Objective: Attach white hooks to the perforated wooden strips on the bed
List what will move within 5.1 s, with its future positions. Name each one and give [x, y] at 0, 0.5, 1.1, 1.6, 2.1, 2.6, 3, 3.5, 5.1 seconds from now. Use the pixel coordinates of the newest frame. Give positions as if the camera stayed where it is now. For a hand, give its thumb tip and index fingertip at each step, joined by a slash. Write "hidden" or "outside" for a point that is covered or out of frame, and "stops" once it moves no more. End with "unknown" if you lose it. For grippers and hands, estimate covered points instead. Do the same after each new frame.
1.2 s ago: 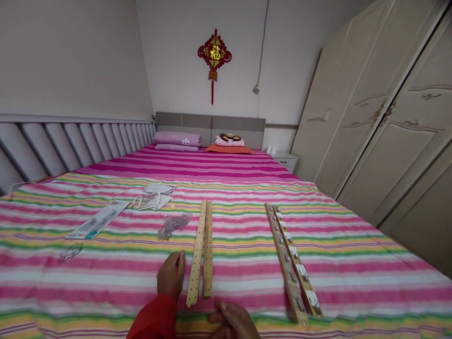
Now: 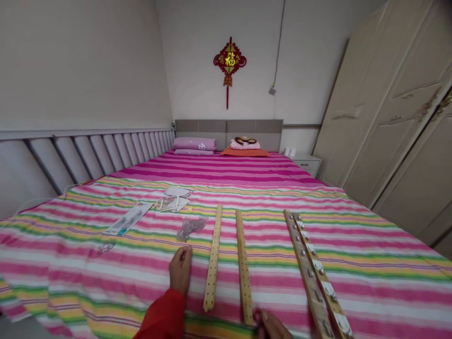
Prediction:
clear adhesive hook: hidden hidden [203, 251] [244, 287] [249, 294] [249, 304] stops
left hand: [191, 247]/[191, 254] [178, 236]/[177, 243] [200, 255]/[200, 258] [241, 292]/[241, 295] [247, 296]/[245, 301] [249, 302]/[242, 302] [248, 300]/[240, 302] [244, 281]/[239, 294] [185, 241]/[181, 241]

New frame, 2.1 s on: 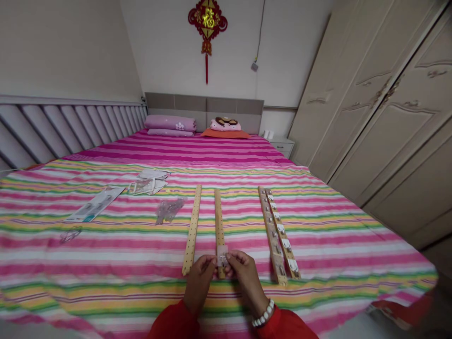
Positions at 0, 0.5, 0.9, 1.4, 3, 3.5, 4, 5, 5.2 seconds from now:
clear adhesive hook: [222, 257] [222, 265] stops
clear adhesive hook: hidden hidden hidden hidden [157, 222] [158, 227] [216, 240] [221, 241] [221, 243]
left hand: [220, 258]/[219, 263] [222, 263]/[217, 264] [222, 261]/[216, 265] [219, 248]/[215, 259] [162, 222]/[158, 222] [152, 229]/[149, 229] [213, 233]/[211, 236] [220, 233]/[219, 230] [220, 234]/[219, 231]
right hand: [226, 253]/[226, 257] [225, 256]/[225, 258] [224, 256]/[225, 260] [225, 263]/[226, 272] unknown

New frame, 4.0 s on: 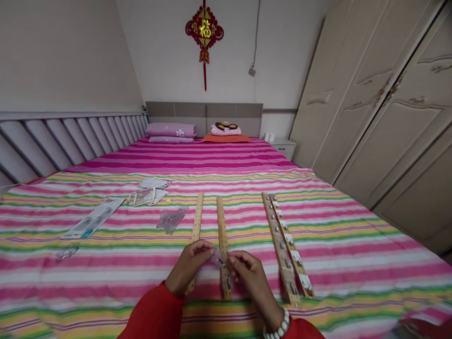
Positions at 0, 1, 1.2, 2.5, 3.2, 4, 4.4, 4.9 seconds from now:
clear adhesive hook: hidden hidden hidden hidden hidden [170, 231] [209, 241] [229, 242]
left hand: [216, 249]/[214, 251] [224, 246]/[222, 243] [223, 247]/[222, 244] [227, 249]/[219, 245] [218, 244]/[214, 240] [175, 231]/[174, 232] [202, 249]/[208, 247] [220, 244]/[219, 245]
right hand: [230, 257]/[228, 257] [230, 254]/[233, 261] [230, 255]/[233, 261] [224, 261]/[233, 257] [228, 260]/[234, 257] [234, 255]/[235, 259] [233, 247]/[236, 260] [234, 235]/[234, 242]

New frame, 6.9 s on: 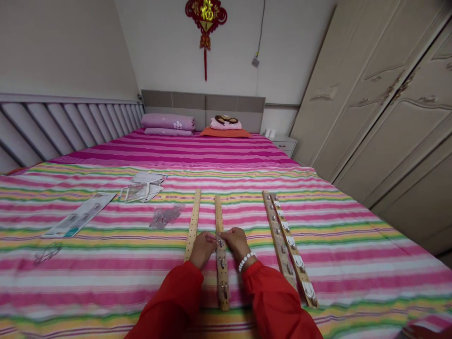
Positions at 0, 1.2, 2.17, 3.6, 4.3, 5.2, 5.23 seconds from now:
clear adhesive hook: hidden hidden hidden [196, 235] [224, 235] [221, 228] [221, 228]
left hand: [218, 244]/[214, 239] [221, 248]/[214, 245] [204, 238]/[201, 236] [196, 232]/[194, 235] [225, 239]/[221, 235] [221, 227]/[217, 232] [222, 227]/[217, 231]

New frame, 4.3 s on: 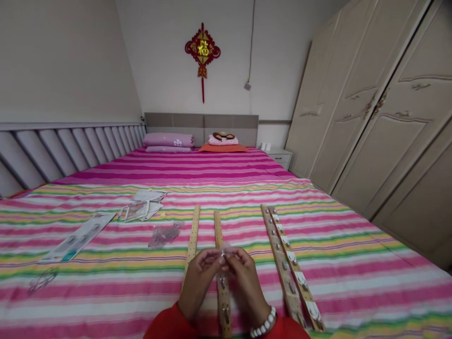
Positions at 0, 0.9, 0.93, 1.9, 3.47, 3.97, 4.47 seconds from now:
clear adhesive hook: [223, 252] [220, 245] [221, 245] [220, 238] [220, 245] stops
left hand: [224, 256]/[221, 253] [221, 244]/[216, 249] [221, 244]/[216, 248] [220, 237]/[217, 236] [220, 246]/[212, 241] [219, 248]/[212, 242] [219, 244]/[213, 243]
right hand: [225, 253]/[225, 252] [227, 243]/[226, 242] [227, 242]/[227, 241] [225, 233]/[226, 232] [221, 237]/[224, 240] unknown

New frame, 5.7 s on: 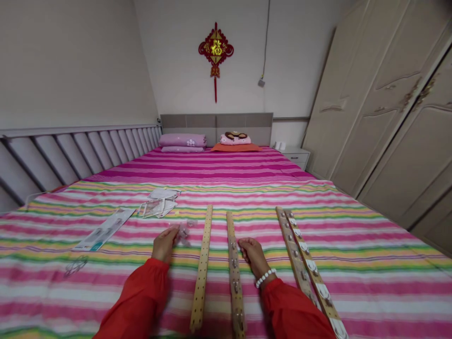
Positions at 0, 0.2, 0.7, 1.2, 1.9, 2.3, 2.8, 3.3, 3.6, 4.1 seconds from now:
clear adhesive hook: [182, 233] [181, 232] [179, 233] [178, 236] [190, 242] [191, 251] [197, 250] [220, 240] [223, 248] [223, 251]
left hand: [179, 226]/[179, 228] [178, 230]/[178, 229] [176, 234]/[173, 234] [177, 236]/[175, 235] [193, 240]/[192, 240] [187, 244]/[182, 244] [180, 245]/[175, 244] [203, 247]/[202, 242] [215, 244]/[217, 244] [220, 251]/[215, 240]
right hand: [240, 241]/[241, 243] [239, 240]/[241, 243] [240, 241]/[241, 243] [241, 240]/[242, 243] [194, 254]/[185, 249] [193, 257]/[186, 257] [198, 251]/[197, 252] [220, 242]/[221, 238] [224, 249]/[222, 238] [237, 249]/[233, 243]

